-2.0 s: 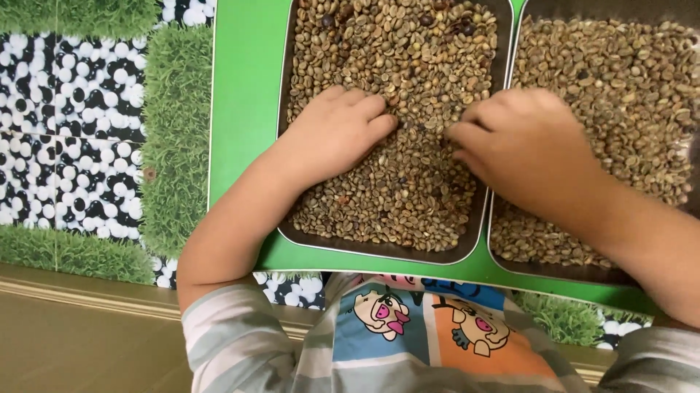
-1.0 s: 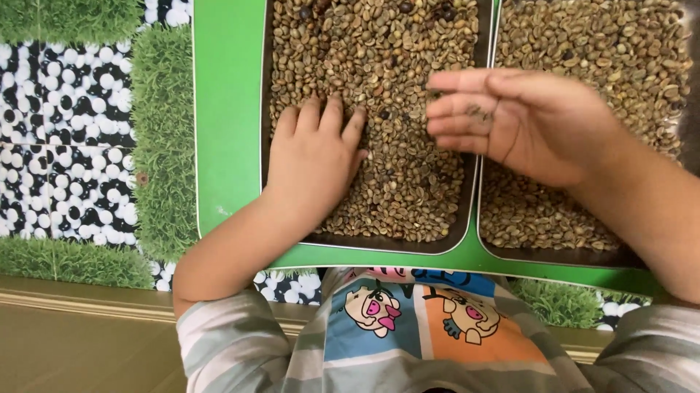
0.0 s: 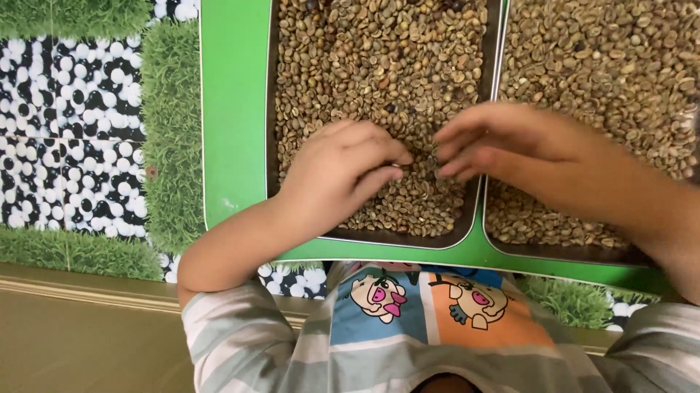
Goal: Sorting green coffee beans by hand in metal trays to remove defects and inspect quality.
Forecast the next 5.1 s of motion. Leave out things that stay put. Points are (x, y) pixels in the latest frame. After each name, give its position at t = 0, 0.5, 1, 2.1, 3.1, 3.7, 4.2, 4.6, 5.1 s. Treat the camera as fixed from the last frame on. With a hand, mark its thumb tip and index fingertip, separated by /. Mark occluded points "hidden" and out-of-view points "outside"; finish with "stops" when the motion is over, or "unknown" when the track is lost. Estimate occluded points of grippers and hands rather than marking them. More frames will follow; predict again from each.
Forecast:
small bunch of green coffee beans: (432, 155) (414, 174) (418, 160) hidden hidden hidden hidden hidden hidden
left hand: (398, 170)/(402, 156) (402, 179)/(409, 168) (388, 166)/(423, 137) (379, 147)/(384, 133) (427, 209)/(435, 201) (403, 154)/(403, 140) (391, 136)/(391, 119) (386, 132)/(379, 125) (388, 131)/(378, 125)
right hand: (475, 154)/(444, 141) (423, 174)/(392, 173) (442, 144)/(406, 148) (452, 138)/(451, 132) (421, 172)/(401, 183) (510, 164)/(544, 173) (445, 145)/(435, 130) (421, 169)/(404, 156) (429, 165)/(412, 151)

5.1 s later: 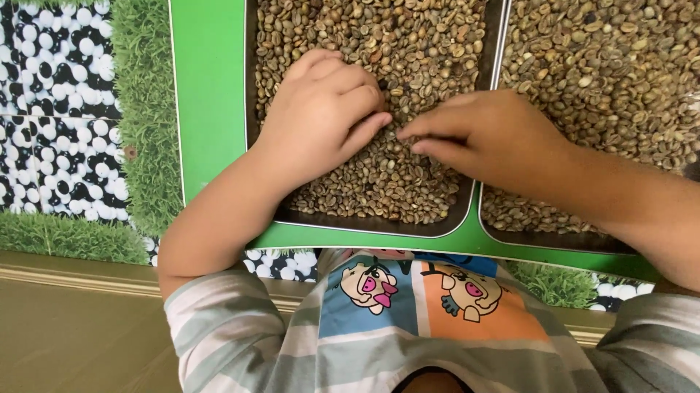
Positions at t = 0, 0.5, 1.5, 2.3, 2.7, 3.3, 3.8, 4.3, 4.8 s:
left hand: (383, 113)/(372, 106) (384, 118)/(370, 109) (375, 143)/(385, 100) (373, 131)/(382, 116) (375, 129)/(382, 114) (407, 175)/(410, 170) (414, 197)/(435, 180) (376, 132)/(377, 98) (354, 134)/(361, 119)
right hand: (426, 149)/(408, 135) (438, 134)/(403, 134) (475, 81)/(511, 106) (544, 122)/(575, 122) (592, 130)/(575, 125) (520, 130)/(514, 104) (428, 157)/(414, 180) (546, 157)/(552, 155) (486, 160)/(507, 162)

